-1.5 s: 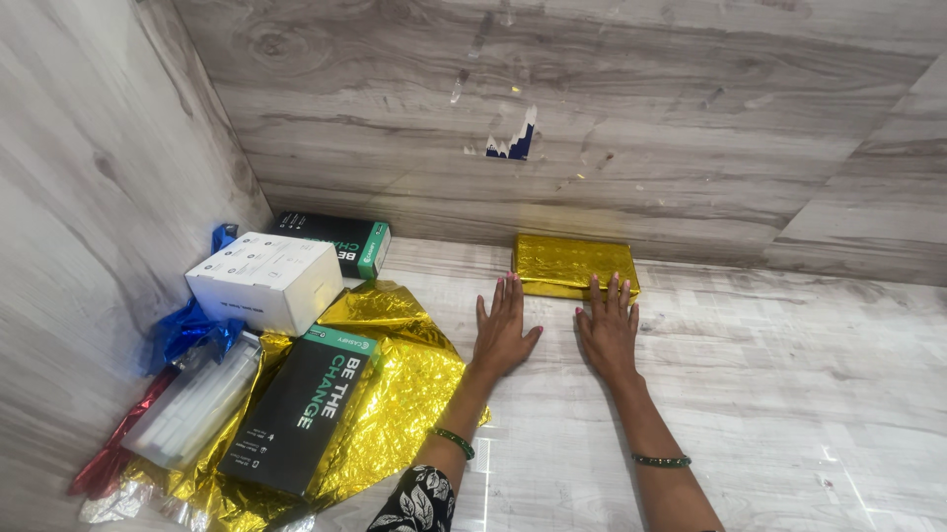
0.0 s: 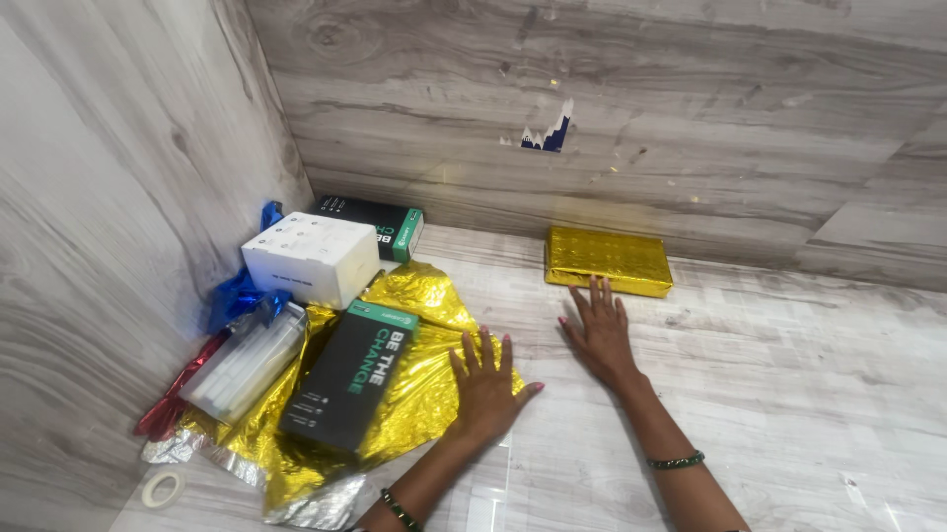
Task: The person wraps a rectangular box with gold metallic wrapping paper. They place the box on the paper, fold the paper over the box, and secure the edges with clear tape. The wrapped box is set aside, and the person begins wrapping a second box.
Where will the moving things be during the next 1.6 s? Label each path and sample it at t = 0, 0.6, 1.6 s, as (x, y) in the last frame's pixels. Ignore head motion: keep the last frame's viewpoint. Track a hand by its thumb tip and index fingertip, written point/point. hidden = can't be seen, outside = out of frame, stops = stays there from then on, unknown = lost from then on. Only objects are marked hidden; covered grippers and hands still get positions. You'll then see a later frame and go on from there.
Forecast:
black and green 'Be the Change' box: (351, 375) (474, 358) (483, 363)
gold foil wrapping sheet: (407, 399) (485, 387) (508, 404)
left hand: (543, 384)/(505, 333) (615, 450)/(624, 405) (432, 320)/(450, 314)
right hand: (559, 321)/(572, 285) (548, 345)/(546, 320) (542, 369)/(533, 336)

